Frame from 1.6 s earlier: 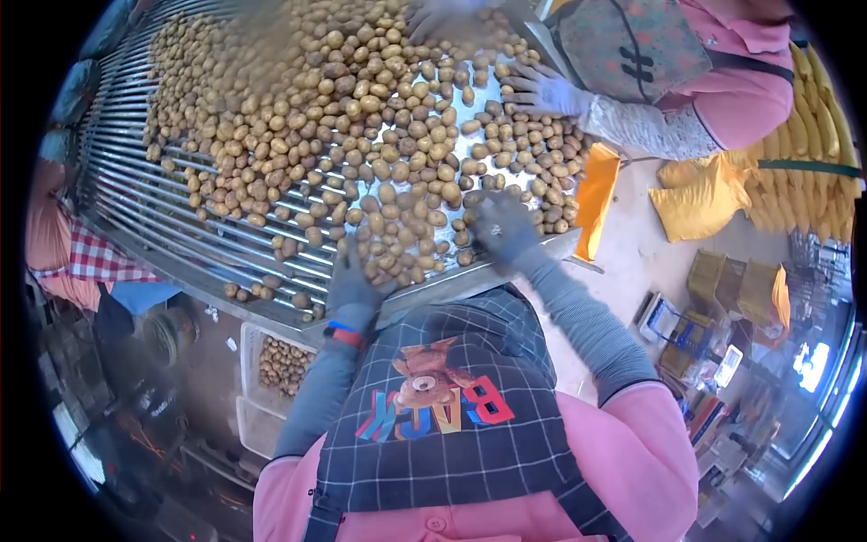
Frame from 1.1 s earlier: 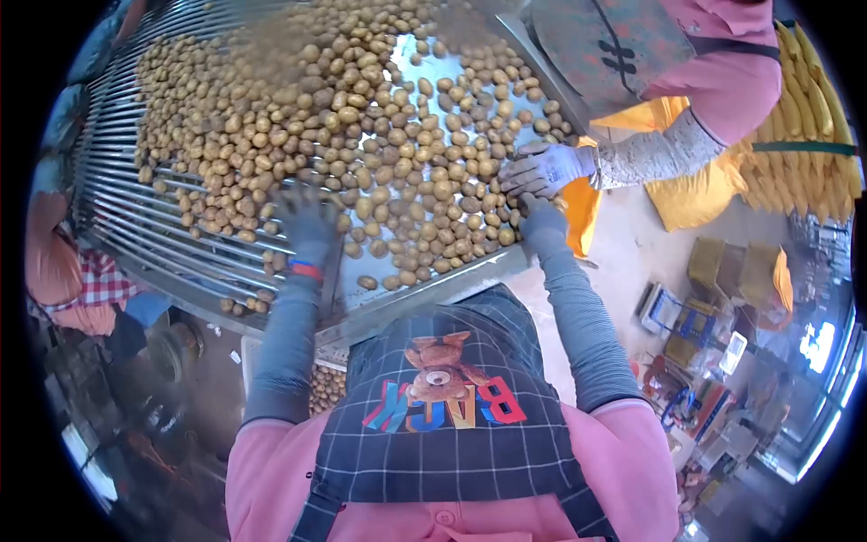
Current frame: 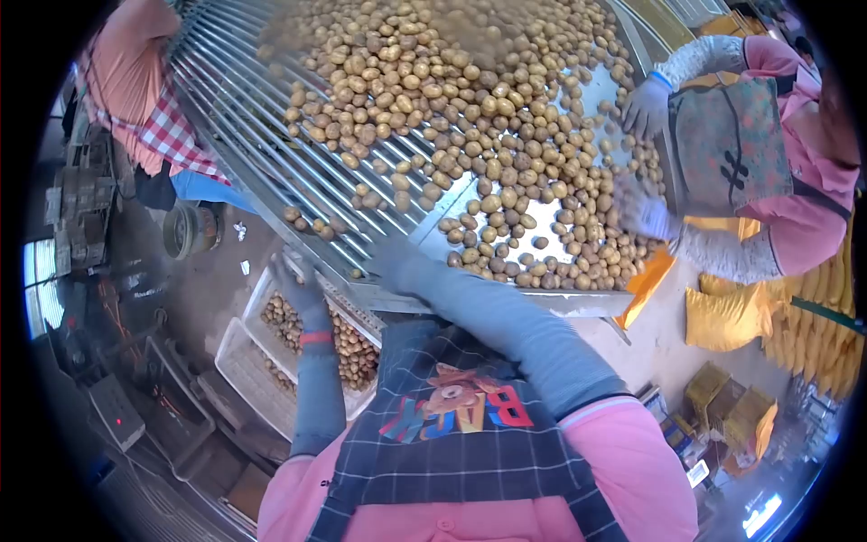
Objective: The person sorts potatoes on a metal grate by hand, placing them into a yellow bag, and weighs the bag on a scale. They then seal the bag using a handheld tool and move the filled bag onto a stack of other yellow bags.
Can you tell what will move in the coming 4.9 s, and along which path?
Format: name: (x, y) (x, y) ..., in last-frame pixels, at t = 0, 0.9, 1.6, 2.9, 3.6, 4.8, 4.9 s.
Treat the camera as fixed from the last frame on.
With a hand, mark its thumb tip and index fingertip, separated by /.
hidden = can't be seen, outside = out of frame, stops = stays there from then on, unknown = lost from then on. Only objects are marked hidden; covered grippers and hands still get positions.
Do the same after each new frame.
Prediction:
left hand: (305, 260)/(278, 252) (257, 90)/(272, 85) (406, 97)/(408, 87) (391, 246)/(381, 220) (442, 251)/(436, 229) (435, 226)/(447, 208) (423, 217)/(442, 200)
right hand: (375, 278)/(372, 267) (556, 279)/(560, 264) (559, 274)/(562, 253) (480, 235)/(473, 209) (486, 237)/(474, 218) (486, 244)/(488, 216) (491, 252)/(486, 225)

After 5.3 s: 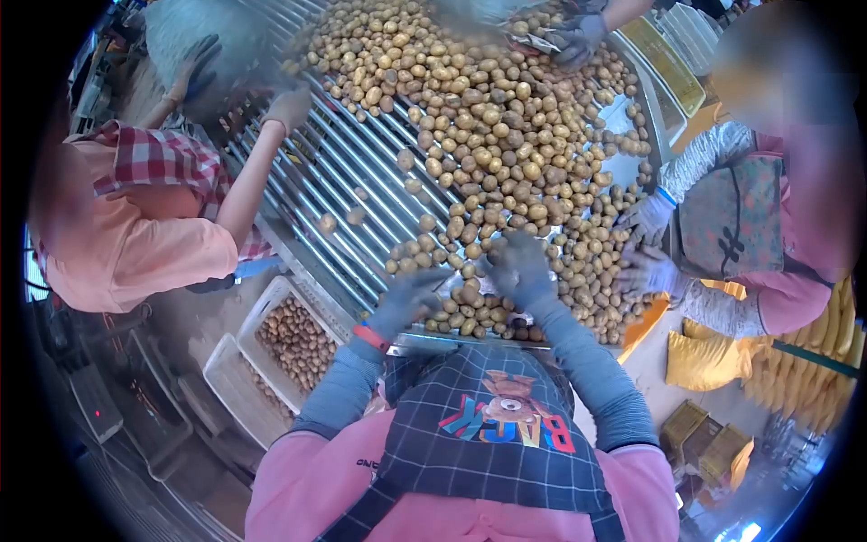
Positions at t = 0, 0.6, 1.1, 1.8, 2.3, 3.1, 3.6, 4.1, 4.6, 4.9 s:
handful of potatoes: (422, 254) (387, 218) (359, 188) (443, 216) (472, 232) (448, 305) (291, 372) hidden hidden hidden
left hand: (431, 294)/(444, 268) (381, 244)/(369, 236) (370, 186)/(368, 174) (457, 214)/(455, 204) (452, 218)/(466, 204) (423, 281)/(462, 285) (269, 375)/(279, 370) (258, 399)/(256, 394) (459, 333)/(456, 293) (405, 175)/(390, 157)
right hand: (501, 277)/(498, 260) (554, 168)/(559, 151) (584, 209)/(586, 198) (534, 234)/(538, 212) (536, 174)/(533, 157) (549, 250)/(549, 237) (442, 310)/(425, 292) (414, 309)/(399, 287) (499, 336)/(491, 315) (565, 326)/(569, 310)

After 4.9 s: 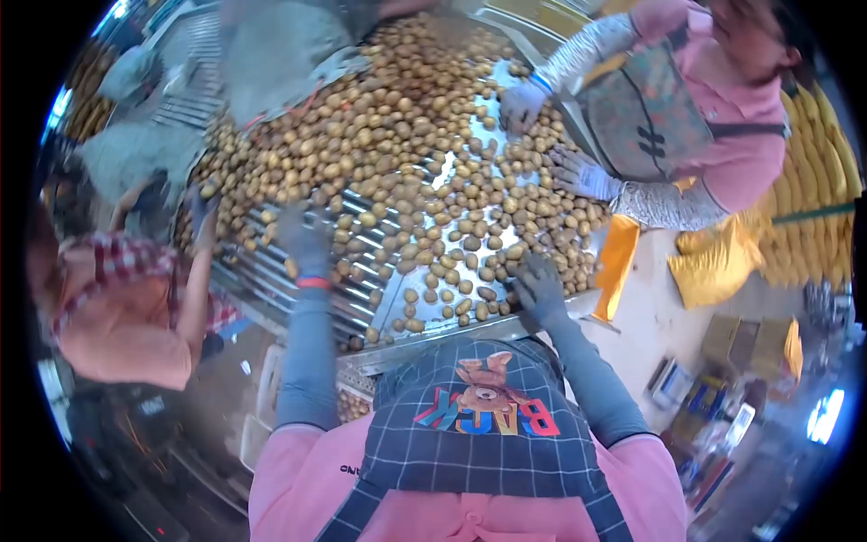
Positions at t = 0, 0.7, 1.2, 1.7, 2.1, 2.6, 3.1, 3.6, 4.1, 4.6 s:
left hand: (319, 212)/(303, 203) (369, 330)/(349, 299) (373, 286)/(361, 267) (447, 279)/(439, 254) (392, 175)/(377, 170) (428, 309)/(430, 294) (422, 336)/(392, 310) (362, 311)/(334, 271) (483, 318)/(486, 282) (282, 207)/(257, 208)
right hand: (519, 287)/(515, 270) (519, 291)/(509, 277) (530, 308)/(527, 294) (535, 294)/(537, 278) (534, 290)/(535, 272) (532, 286)/(535, 272) (500, 223)/(502, 198) (503, 278)/(493, 257) (512, 315)/(508, 302) (501, 240)/(503, 227)

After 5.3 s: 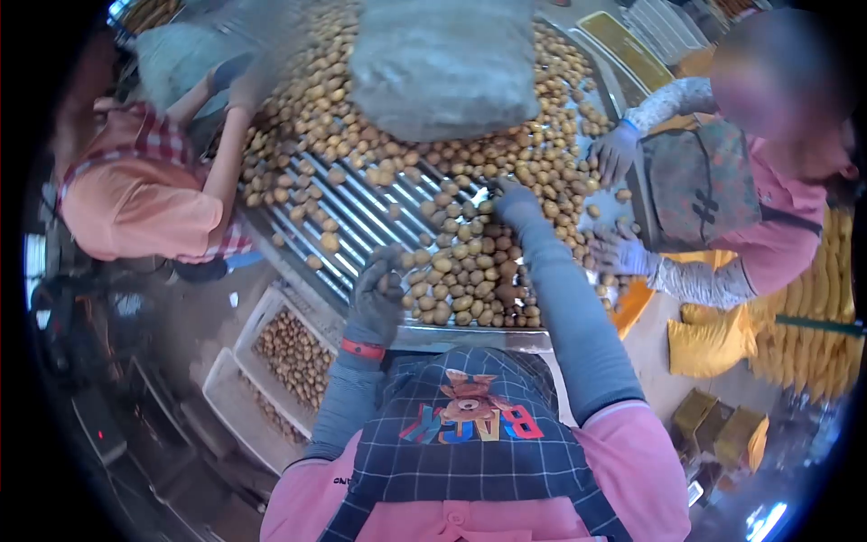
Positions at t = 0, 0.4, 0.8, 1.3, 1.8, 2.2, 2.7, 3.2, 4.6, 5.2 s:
handful of potatoes: (389, 280) (383, 326) (249, 422) hidden hidden hidden hidden hidden hidden hidden
handful of potatoes: hidden hidden hidden hidden hidden hidden hidden hidden (394, 239) (339, 315)
left hand: (377, 265)/(390, 252) (362, 334)/(377, 318) (248, 429)/(258, 406) (337, 295)/(304, 273) (450, 106)/(428, 82) (440, 198)/(436, 176) (396, 281)/(400, 261) (301, 359)/(286, 347) (406, 244)/(414, 235) (339, 297)/(354, 295)
right hand: (494, 197)/(493, 186) (401, 293)/(398, 273) (425, 285)/(424, 271) (462, 326)/(447, 309) (514, 313)/(519, 282) (531, 244)/(528, 235) (494, 170)/(501, 162) (539, 250)/(534, 227) (450, 265)/(458, 243) (499, 237)/(487, 221)

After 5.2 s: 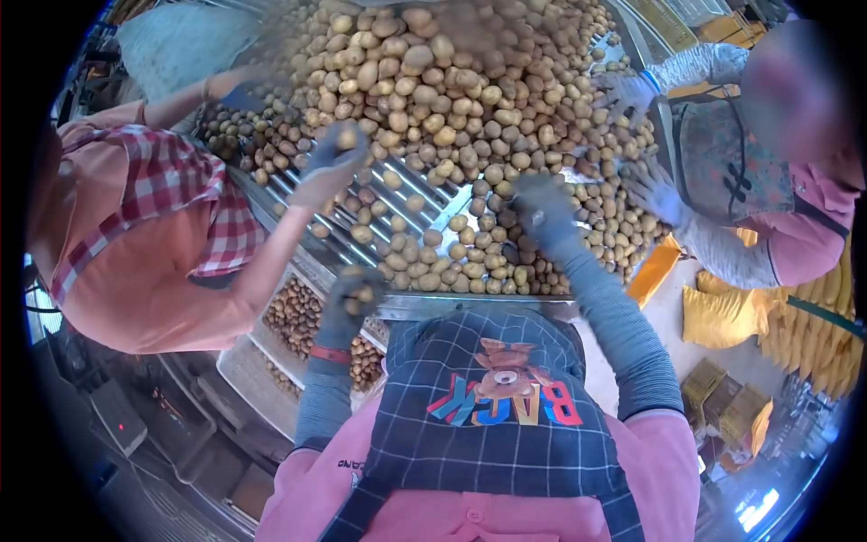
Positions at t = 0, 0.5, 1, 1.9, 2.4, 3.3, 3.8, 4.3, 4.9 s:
handful of potatoes: (358, 297) (432, 272) (353, 302) hidden hidden hidden hidden hidden hidden
handful of potatoes: hidden hidden hidden hidden hidden (362, 227) (395, 268) (430, 273) (435, 247)
left hand: (356, 279)/(373, 273) (442, 283)/(441, 285) (328, 299)/(341, 301) (340, 275)/(312, 253) (464, 282)/(451, 242) (354, 219)/(371, 220) (388, 250)/(402, 245) (458, 267)/(458, 247) (465, 266)/(460, 236)
right hand: (525, 209)/(513, 192) (493, 264)/(484, 249) (387, 308)/(366, 271) (462, 310)/(442, 285) (545, 273)/(541, 246) (479, 245)/(469, 233) (525, 217)/(510, 224) (487, 241)/(487, 220) (542, 200)/(548, 184)

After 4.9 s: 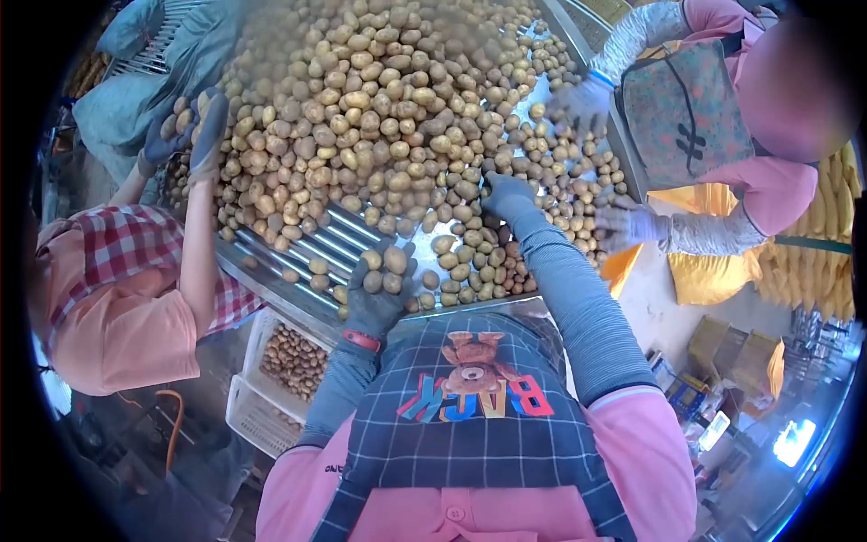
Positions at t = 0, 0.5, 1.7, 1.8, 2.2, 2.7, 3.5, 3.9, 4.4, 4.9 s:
handful of potatoes: (383, 270) (394, 280) (312, 386) (292, 430) hidden hidden hidden hidden hidden hidden
left hand: (416, 283)/(408, 254) (420, 289)/(417, 264) (292, 393)/(302, 376) (276, 441)/(280, 423) (322, 433)/(323, 430) (370, 307)/(365, 294) (402, 270)/(402, 250) (325, 219)/(308, 188) (332, 271)/(327, 252) (404, 288)/(402, 261)
right hand: (489, 199)/(493, 182) (437, 259)/(431, 239) (445, 246)/(443, 238) (416, 248)/(411, 243) (307, 286)/(294, 278) (467, 229)/(458, 206) (404, 210)/(402, 194) (490, 139)/(494, 128) (483, 197)/(481, 167) (492, 237)/(477, 214)

